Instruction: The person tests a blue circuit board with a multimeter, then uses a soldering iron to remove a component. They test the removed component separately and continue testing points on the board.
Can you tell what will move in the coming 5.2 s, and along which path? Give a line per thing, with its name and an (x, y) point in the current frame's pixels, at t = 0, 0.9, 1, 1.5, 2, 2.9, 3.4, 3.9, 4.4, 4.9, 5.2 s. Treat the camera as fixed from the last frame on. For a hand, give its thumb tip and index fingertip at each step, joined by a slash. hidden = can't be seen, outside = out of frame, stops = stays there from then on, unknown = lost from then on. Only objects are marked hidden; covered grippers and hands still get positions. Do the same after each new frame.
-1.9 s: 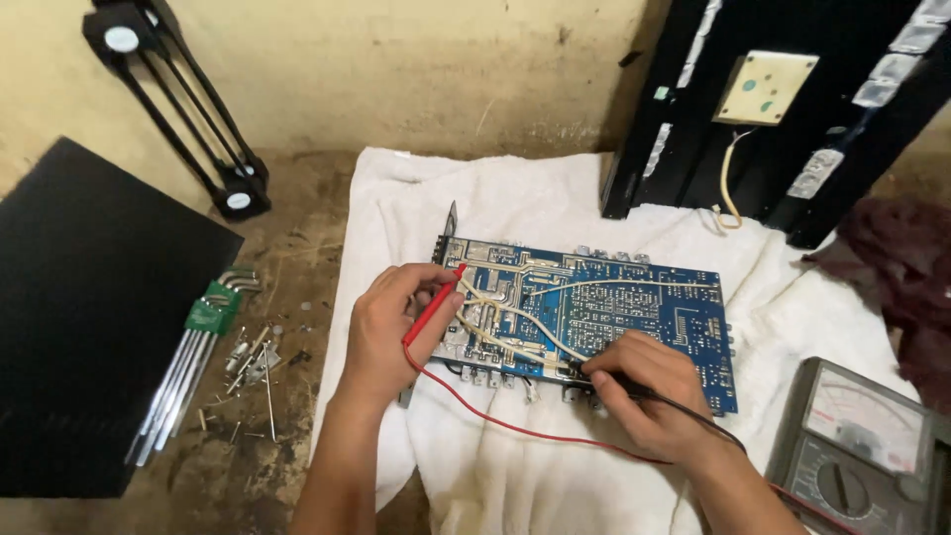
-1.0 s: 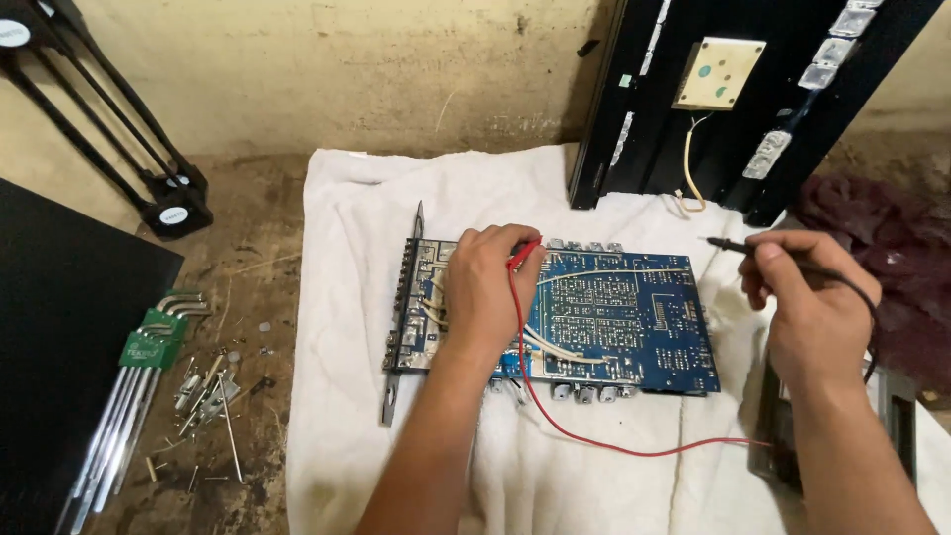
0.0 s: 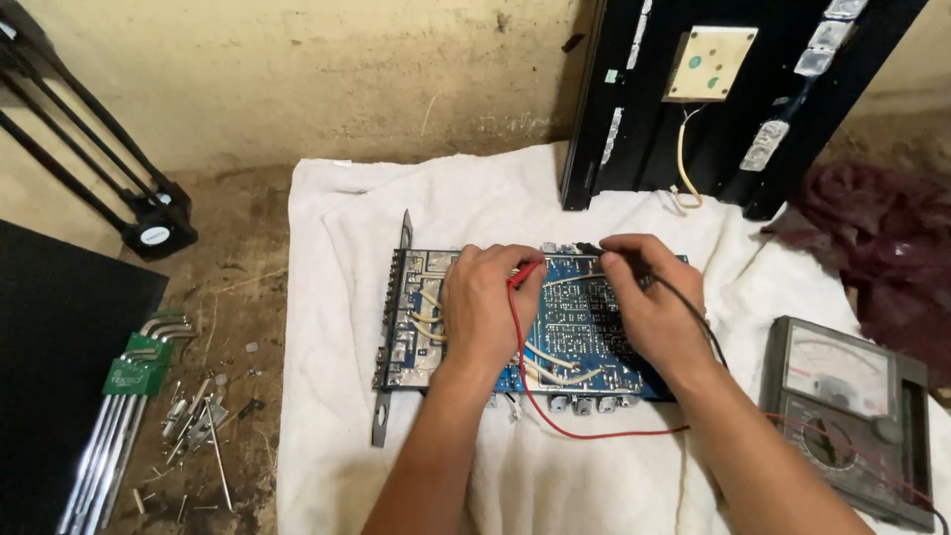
black multimeter probe: (612, 257) (592, 278) (597, 280) (601, 283) stops
right hand: (614, 256)/(604, 242) (586, 278)/(575, 268) (587, 279)/(576, 269) (587, 281)/(577, 270) (593, 274)/(583, 264) (592, 277)/(581, 270) stops

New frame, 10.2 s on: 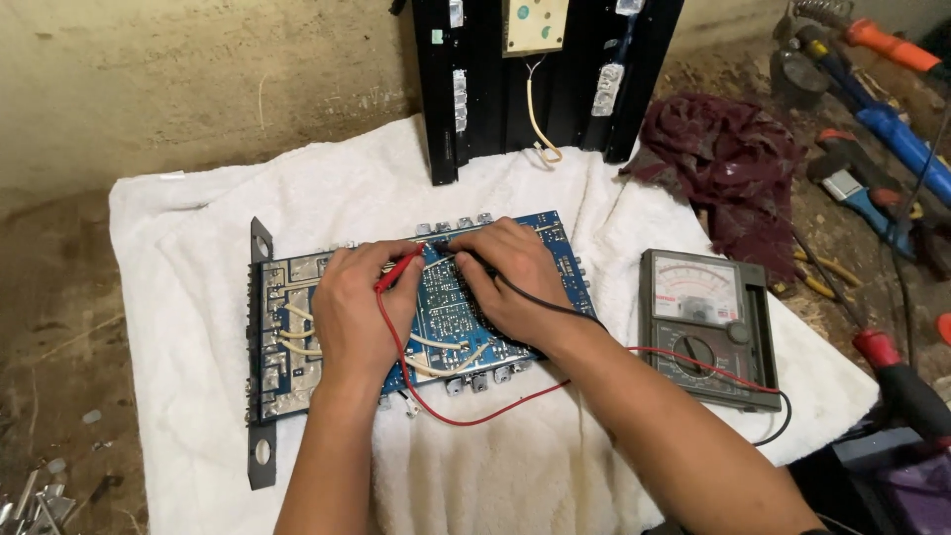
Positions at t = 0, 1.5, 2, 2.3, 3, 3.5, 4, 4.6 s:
orange-handled soldering iron: (887, 42) hidden hidden (523, 177) (488, 186) (492, 180) stops
left hand: (415, 259)/(413, 247) (415, 223)/(406, 230) (407, 229)/(406, 229) stops

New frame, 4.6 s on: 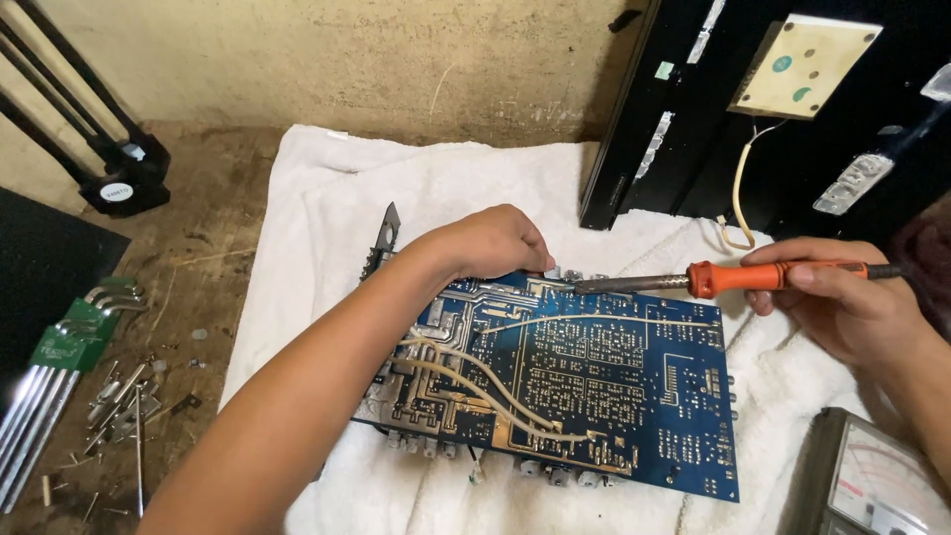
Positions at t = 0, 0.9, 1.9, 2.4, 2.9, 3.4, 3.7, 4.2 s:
orange-handled soldering iron: (731, 278) (732, 276) (724, 278) (732, 276) (734, 276) (725, 279) (740, 275) outside
small black three-legged transistor: hidden hidden hidden hidden hidden hidden (553, 264) (541, 233)
left hand: (549, 266)/(548, 271) (547, 265)/(546, 273) (547, 261)/(547, 273) (551, 265)/(547, 274) (548, 267)/(548, 273) (552, 264)/(548, 270) (551, 257)/(539, 271) (538, 217)/(538, 218)
right hand: (793, 277)/(753, 260) (794, 275)/(755, 259) (789, 276)/(747, 260) (796, 274)/(754, 261) (797, 274)/(755, 259) (789, 277)/(748, 261) (808, 271)/(761, 257) outside

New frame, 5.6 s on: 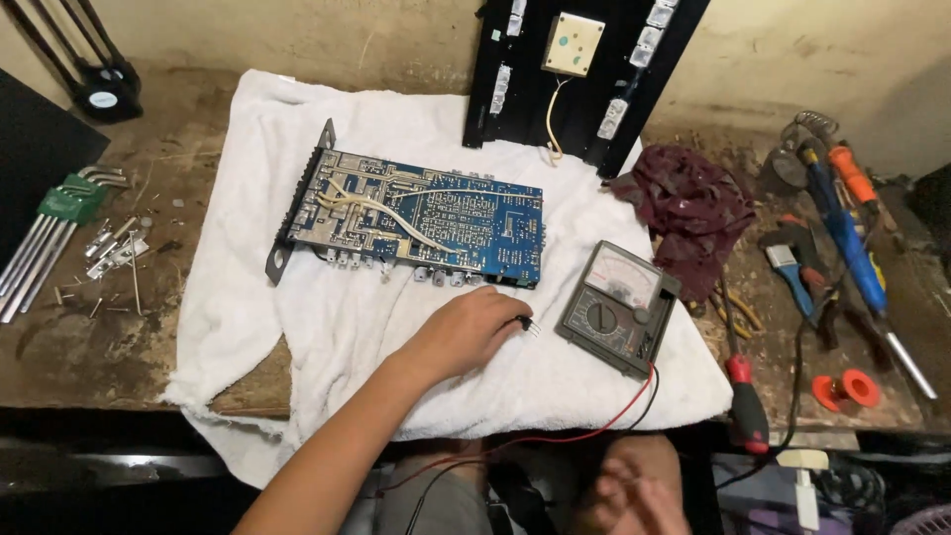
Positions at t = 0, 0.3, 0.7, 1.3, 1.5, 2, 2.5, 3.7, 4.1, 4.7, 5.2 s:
left hand: (519, 325)/(528, 316) (513, 348)/(536, 321) (559, 484)/(539, 448) (533, 348)/(549, 301) (538, 346)/(546, 306) (531, 348)/(538, 309) (530, 342)/(524, 305) (526, 318)/(523, 304) (545, 346)/(541, 314) outside/(564, 408) (721, 239)/(692, 205)
right hand: (650, 477)/(630, 448) (588, 447)/(603, 428) (584, 458)/(573, 469) (570, 454)/(554, 472) (568, 454)/(550, 473) (567, 457)/(551, 472) (564, 461)/(547, 474) (559, 461)/(541, 481) (581, 456)/(552, 468) (502, 523)/(491, 496) (618, 496)/(584, 499)

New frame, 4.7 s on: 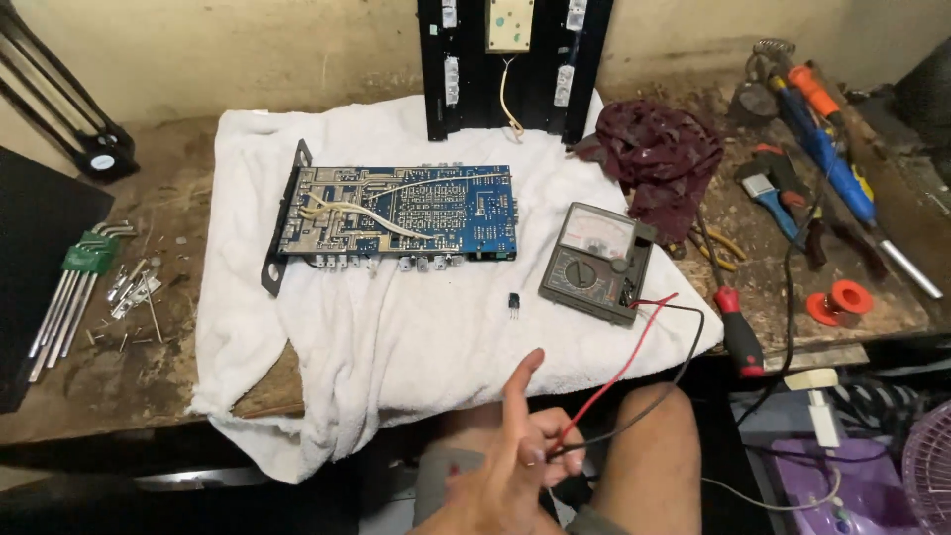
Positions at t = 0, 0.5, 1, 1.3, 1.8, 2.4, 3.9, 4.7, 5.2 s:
red multimeter probe: (562, 441) (576, 442) (593, 442) (618, 465) (521, 431) (526, 454) (490, 315) (494, 308) (496, 308)
black multimeter probe: hidden (605, 442) (635, 408) (714, 363) (668, 389) (530, 404) (569, 320) (558, 316) (560, 315)
left hand: (523, 445)/(532, 349) (673, 175)/(644, 150) (651, 185)/(650, 132) (629, 389)/(638, 367) (518, 422)/(518, 423) (530, 416)/(527, 399) (505, 289)/(500, 293) (527, 306)/(518, 297) (528, 305)/(520, 298)
right hand: (521, 482)/(509, 461) (615, 433)/(586, 443) (593, 422)/(588, 435) (686, 383)/(654, 394) (656, 396)/(630, 392) outside/(573, 493) (554, 320)/(552, 300) (549, 311)/(543, 307) (549, 309)/(545, 307)

